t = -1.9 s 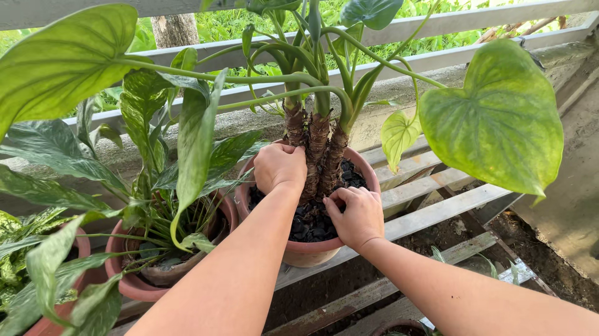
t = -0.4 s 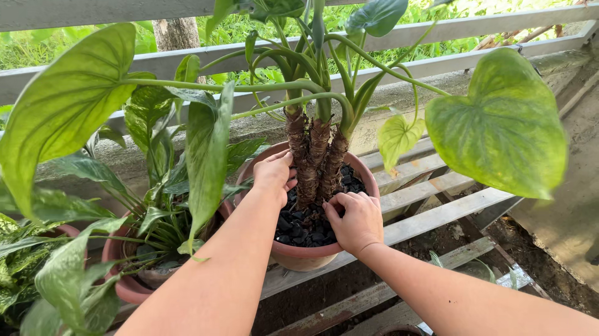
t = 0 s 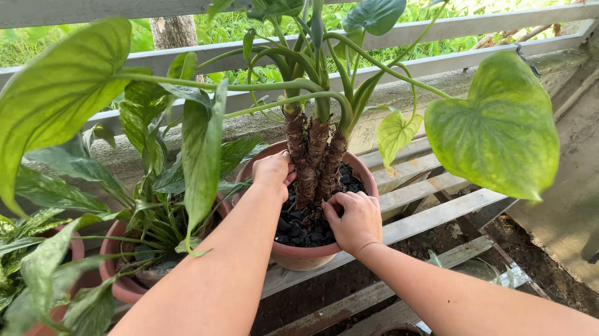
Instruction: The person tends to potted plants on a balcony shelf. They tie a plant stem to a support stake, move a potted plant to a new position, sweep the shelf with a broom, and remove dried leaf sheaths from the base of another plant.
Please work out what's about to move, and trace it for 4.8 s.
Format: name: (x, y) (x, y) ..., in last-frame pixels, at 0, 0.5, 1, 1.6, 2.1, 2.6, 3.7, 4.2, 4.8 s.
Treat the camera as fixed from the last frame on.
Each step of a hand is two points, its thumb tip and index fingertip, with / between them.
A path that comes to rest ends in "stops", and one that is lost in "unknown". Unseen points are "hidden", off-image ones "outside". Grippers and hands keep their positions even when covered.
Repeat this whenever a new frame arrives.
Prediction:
left hand: (287, 153)/(288, 153) (277, 122)/(278, 125) (276, 106)/(275, 114) (276, 115)/(277, 114) (283, 102)/(284, 108) (278, 129)/(275, 121) (282, 114)/(285, 113) (268, 125)/(269, 125) (283, 103)/(285, 105)

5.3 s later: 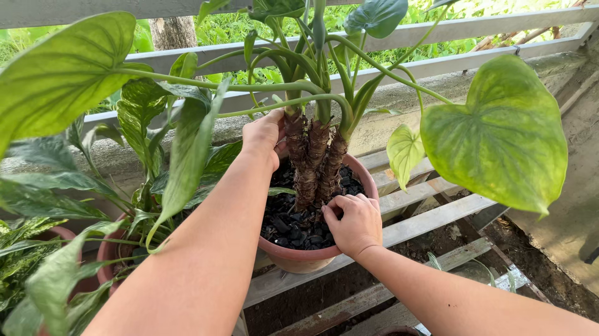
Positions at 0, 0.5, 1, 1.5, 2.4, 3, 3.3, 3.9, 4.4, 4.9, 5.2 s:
left hand: (281, 108)/(283, 113) (275, 113)/(282, 121) (283, 137)/(278, 132) (298, 124)/(304, 108) (294, 149)/(289, 156) (290, 120)/(284, 127) (301, 133)/(294, 138) (293, 180)/(279, 166) (287, 201)/(290, 199) stops
right hand: (324, 207)/(331, 213) (324, 209)/(330, 215) (322, 209)/(329, 214) (322, 207)/(329, 213) (322, 208)/(328, 213) (322, 208)/(328, 213) (321, 207)/(327, 213) (327, 214)/(325, 208) (306, 229)/(304, 206) (312, 226)/(305, 217) (319, 211)/(315, 202)

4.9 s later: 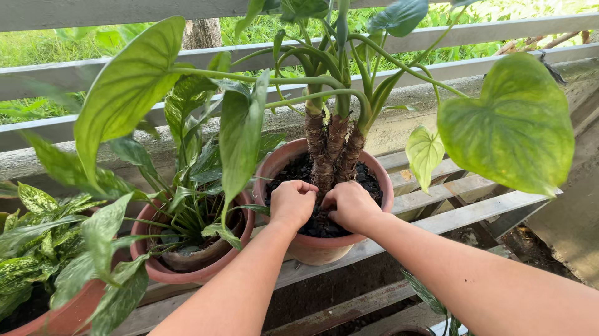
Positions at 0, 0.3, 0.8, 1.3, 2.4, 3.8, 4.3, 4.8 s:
dried brown leaf sheath piece: hidden hidden (354, 186) (434, 184) hidden hidden hidden hidden
right hand: (334, 216)/(327, 208) (341, 203)/(337, 194) (362, 182)/(361, 174) (433, 181)/(436, 173) (362, 173)/(360, 167) (371, 153)/(372, 144) (359, 160)/(360, 160) (360, 162)/(357, 161)

